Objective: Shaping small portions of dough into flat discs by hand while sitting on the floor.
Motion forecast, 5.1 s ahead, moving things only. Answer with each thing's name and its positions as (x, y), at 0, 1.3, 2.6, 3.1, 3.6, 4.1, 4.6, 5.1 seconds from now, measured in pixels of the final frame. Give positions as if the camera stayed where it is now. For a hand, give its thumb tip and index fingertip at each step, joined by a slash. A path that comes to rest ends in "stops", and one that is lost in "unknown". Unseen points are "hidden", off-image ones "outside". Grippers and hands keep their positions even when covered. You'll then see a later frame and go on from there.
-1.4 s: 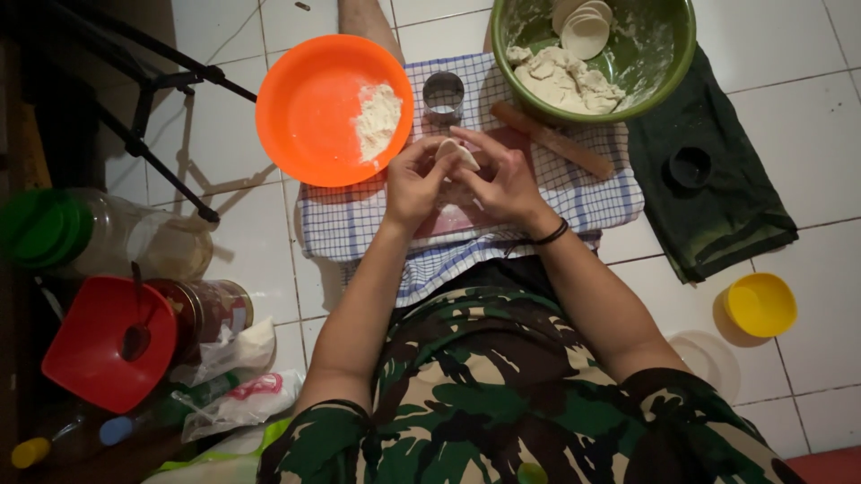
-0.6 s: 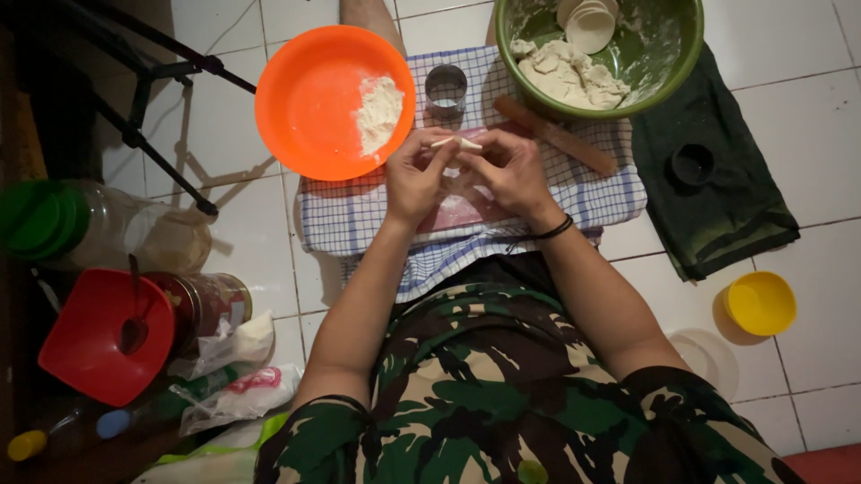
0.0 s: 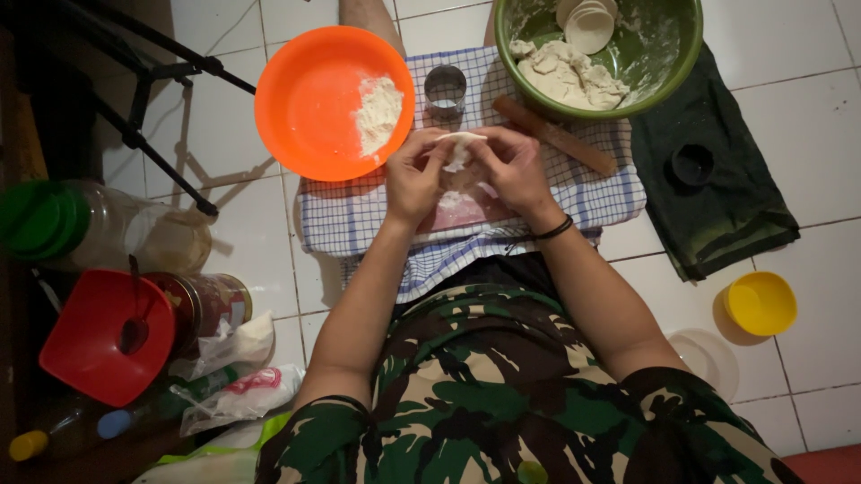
small white dough disc: (460, 140) (463, 143) (458, 143) (455, 147) (457, 153) (456, 159) (453, 145) (459, 141)
left hand: (454, 141)/(456, 135) (466, 148)/(460, 129) (461, 138)/(458, 137) (454, 134)/(451, 119) (453, 138)/(451, 121) (460, 141)/(458, 128) (459, 143)/(454, 123) (452, 135)/(444, 114)
right hand: (468, 142)/(464, 135) (461, 151)/(462, 146) (449, 160)/(451, 122) (469, 139)/(469, 117) (460, 142)/(461, 127) (457, 147)/(451, 135) (462, 146)/(464, 112) (469, 141)/(474, 109)

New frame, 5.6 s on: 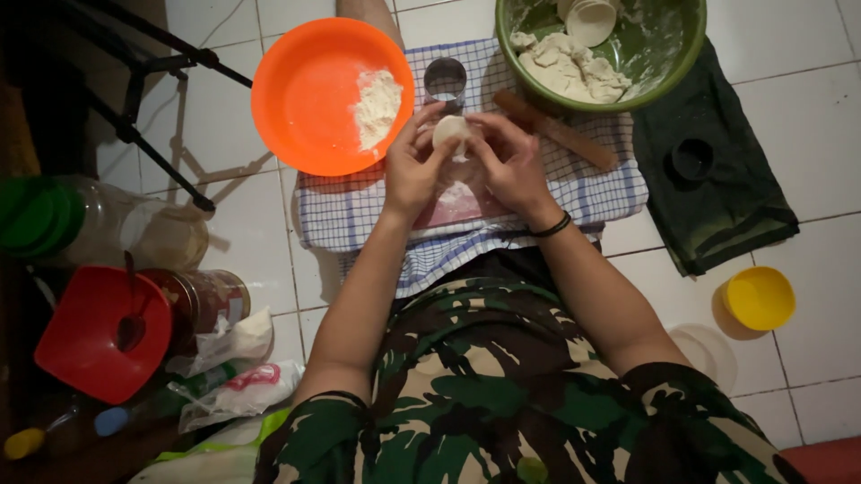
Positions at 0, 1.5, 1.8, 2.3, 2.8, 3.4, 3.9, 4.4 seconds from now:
small white dough disc: (451, 133) (460, 143) (459, 137) (453, 148) (451, 153) (455, 145) stops
left hand: (461, 138)/(442, 100) (461, 137)/(459, 123) (457, 136)/(457, 120) (456, 134)/(461, 116) (457, 129)/(467, 118) (451, 129)/(467, 109) (444, 130)/(445, 93) (467, 143)/(466, 113)
right hand: (466, 138)/(464, 116) (466, 140)/(460, 120) (453, 150)/(456, 106) (454, 157)/(457, 97) (454, 156)/(456, 101) (464, 148)/(469, 95) (464, 152)/(480, 87) (457, 167)/(459, 95)

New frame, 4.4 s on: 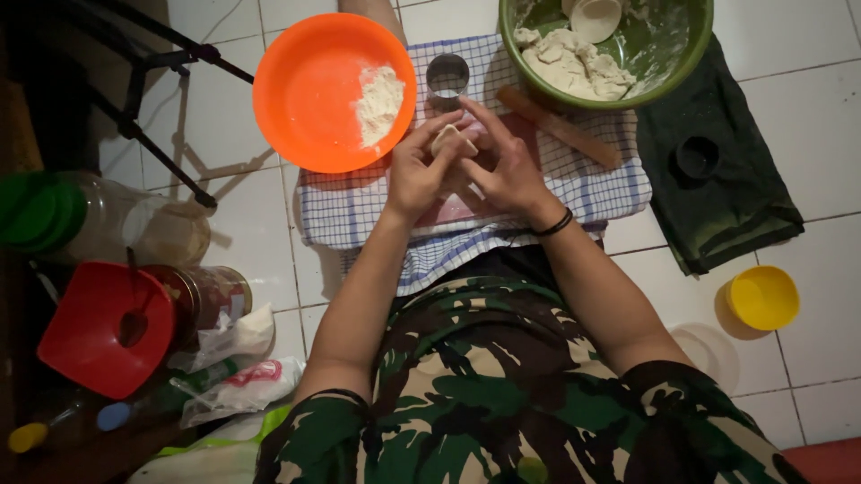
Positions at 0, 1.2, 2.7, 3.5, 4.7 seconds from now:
small white dough disc: (453, 141) (444, 141) (456, 145) (460, 142) (464, 125)
left hand: (465, 141)/(465, 111) (439, 122)/(443, 118) (438, 129)/(458, 106) (449, 138)/(456, 99) (451, 133)/(457, 124)
right hand: (456, 165)/(457, 93) (525, 188)/(467, 118) (471, 134)/(464, 132) (463, 150)/(466, 141) (467, 136)/(469, 122)

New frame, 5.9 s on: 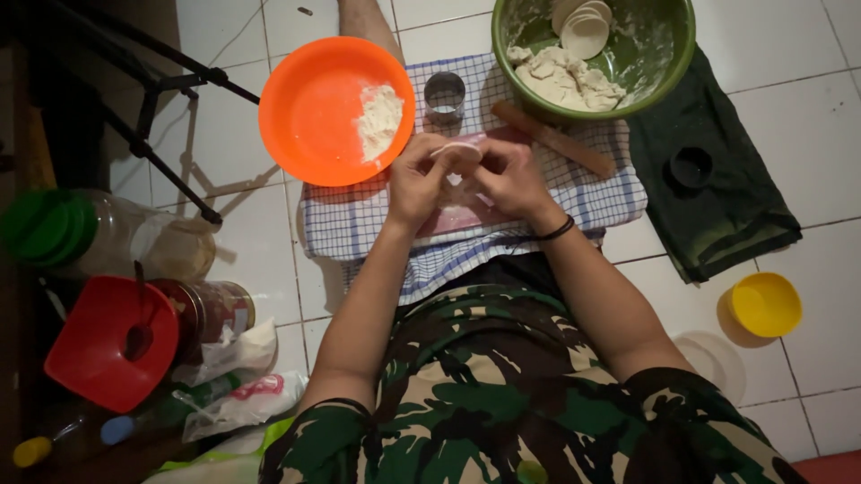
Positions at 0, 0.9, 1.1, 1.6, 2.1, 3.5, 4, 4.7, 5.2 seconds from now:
left hand: (458, 150)/(459, 147) (450, 141)/(456, 142) (454, 145)/(453, 137) (463, 147)/(458, 134) (457, 144)/(457, 140) (454, 143)/(454, 130) (451, 144)/(453, 127) stops
right hand: (466, 166)/(465, 163) (455, 153)/(453, 149) (463, 148)/(462, 143) (449, 163)/(456, 140) (453, 156)/(459, 141) (459, 151)/(459, 141) (457, 157)/(454, 123) (466, 154)/(465, 118) (460, 158)/(462, 114)

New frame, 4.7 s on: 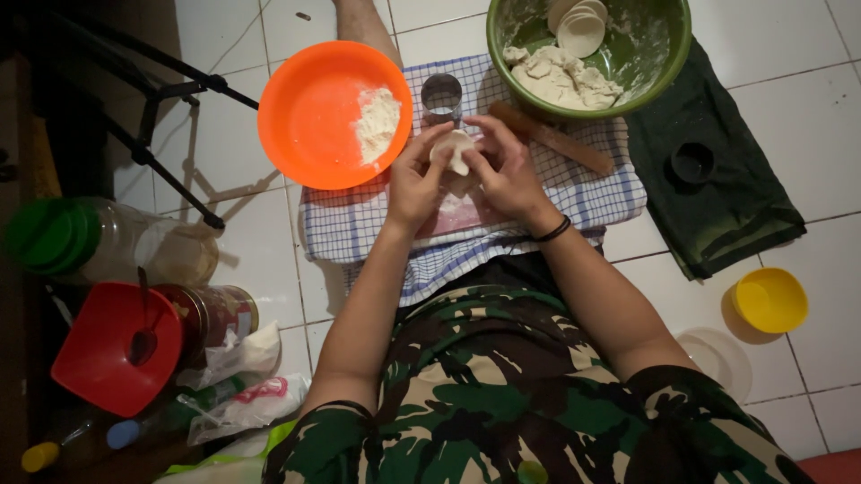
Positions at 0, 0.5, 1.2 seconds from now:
right hand: (464, 154)/(462, 118) (458, 159)/(459, 115) (461, 158)/(476, 103)

